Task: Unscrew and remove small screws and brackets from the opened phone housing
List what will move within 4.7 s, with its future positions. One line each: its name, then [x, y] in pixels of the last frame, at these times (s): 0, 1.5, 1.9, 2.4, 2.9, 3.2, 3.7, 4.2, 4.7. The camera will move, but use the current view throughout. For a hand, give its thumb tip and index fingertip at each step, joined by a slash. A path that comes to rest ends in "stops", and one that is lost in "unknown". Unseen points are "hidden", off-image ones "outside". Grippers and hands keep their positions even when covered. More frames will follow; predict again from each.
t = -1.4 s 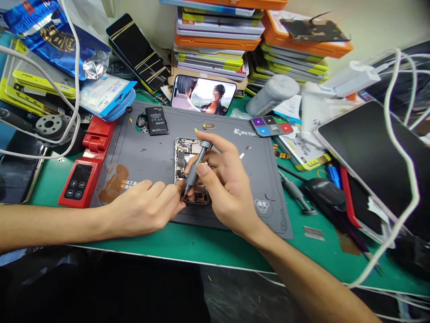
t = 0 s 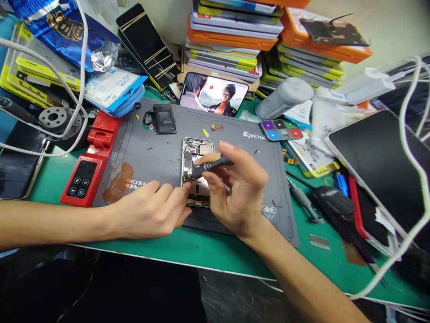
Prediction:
left hand: [190, 209]/[188, 185] [190, 209]/[183, 189] [190, 209]/[182, 190] [189, 209]/[185, 189] [189, 209]/[187, 187] [189, 209]/[188, 185] [189, 209]/[188, 186] [185, 206]/[187, 185] [184, 204]/[174, 194]
right hand: [205, 177]/[223, 147] [200, 177]/[213, 150] [200, 176]/[206, 148] [205, 172]/[206, 144] [209, 172]/[204, 144] [217, 169]/[207, 144] [217, 169]/[208, 144] [215, 167]/[209, 138] [211, 168]/[200, 142]

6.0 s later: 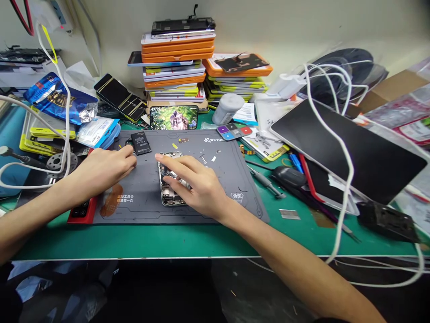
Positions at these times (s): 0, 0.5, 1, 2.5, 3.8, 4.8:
grey precision screwdriver: [169, 176] [169, 175] [181, 160] [154, 177] [194, 161] [179, 171]
left hand: [131, 164]/[125, 168] [134, 180]/[131, 178] [153, 190]/[152, 189] [168, 212]/[165, 209] [169, 212]/[168, 221] [171, 204]/[177, 204]
right hand: [170, 177]/[156, 160] [170, 177]/[155, 159] [181, 168]/[183, 138] [167, 184]/[155, 187] [195, 152]/[192, 139] [175, 169]/[182, 144]

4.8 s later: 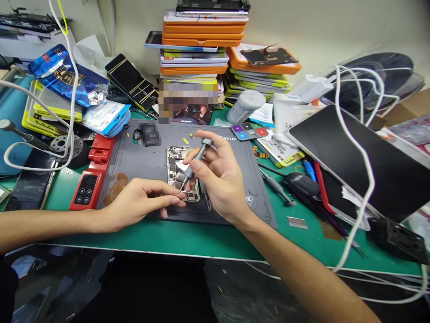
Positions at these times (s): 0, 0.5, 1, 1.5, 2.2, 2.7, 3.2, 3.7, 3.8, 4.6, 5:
grey precision screwdriver: [193, 165] [195, 164] [199, 162] [203, 161] [199, 162] [197, 163] [211, 158] [192, 176] [191, 176] [185, 178] [181, 180]
left hand: [180, 199]/[184, 199] [181, 198]/[185, 198] [181, 194]/[185, 194] [182, 194]/[187, 189] [181, 196]/[186, 192] [181, 196]/[186, 193] [180, 216]/[188, 219] [168, 210]/[171, 201] stops
right hand: [190, 162]/[199, 135] [194, 161]/[202, 134] [198, 161]/[210, 134] [204, 163]/[213, 132] [199, 162]/[207, 132] [199, 161]/[205, 133] [210, 159]/[221, 130] [187, 184]/[189, 161] [186, 184]/[189, 162] [183, 185]/[182, 163] [189, 184]/[176, 166]

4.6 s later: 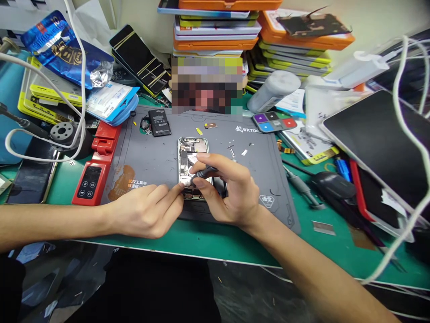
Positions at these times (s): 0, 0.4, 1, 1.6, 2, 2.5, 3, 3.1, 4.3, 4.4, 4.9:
grey precision screwdriver: [201, 174] [197, 177] [196, 178] [195, 178] [197, 179] [197, 178] [196, 179] [197, 178] [194, 180] [195, 179] [195, 176]
left hand: [177, 206]/[179, 194] [177, 206]/[180, 195] [177, 206]/[180, 197] [177, 205]/[180, 196] [177, 205]/[180, 197] [178, 205]/[179, 197] [178, 206]/[180, 196] [178, 206]/[180, 196] [175, 203]/[183, 194] [173, 198]/[183, 193] [185, 166]/[170, 181]
right hand: [196, 181]/[201, 156] [205, 182]/[194, 160] [205, 177]/[192, 161] [205, 175]/[193, 161] [210, 176]/[194, 162] [209, 174]/[192, 160] [207, 176]/[191, 160] [209, 174]/[191, 160] [202, 175]/[190, 161] [202, 175]/[191, 160] [191, 181]/[186, 161]

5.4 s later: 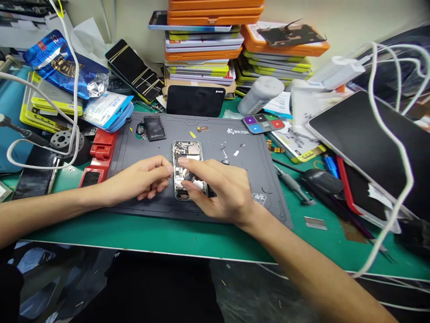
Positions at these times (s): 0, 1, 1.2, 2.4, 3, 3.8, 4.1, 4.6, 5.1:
grey precision screwdriver: [188, 175] [214, 158] [213, 158] [210, 153] [206, 153] stops
left hand: [179, 171]/[168, 178] [181, 187]/[183, 186] [182, 186]/[184, 187] [183, 176]/[185, 179] [183, 180]/[185, 178] [185, 180]/[183, 181] stops
right hand: [186, 181]/[179, 163] [219, 162]/[227, 124] [216, 163]/[225, 125] [219, 153]/[228, 121] [213, 150]/[216, 124] stops

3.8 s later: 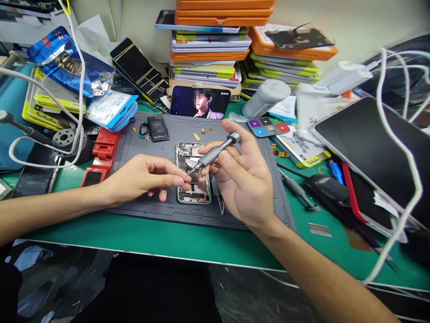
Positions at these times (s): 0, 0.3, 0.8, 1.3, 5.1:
grey precision screwdriver: [212, 156] [212, 155] [211, 156] [211, 157] [221, 169]
right hand: [221, 155]/[223, 125] [220, 154]/[224, 126] [219, 154]/[221, 127] [219, 154]/[221, 128] [224, 168]/[228, 156]

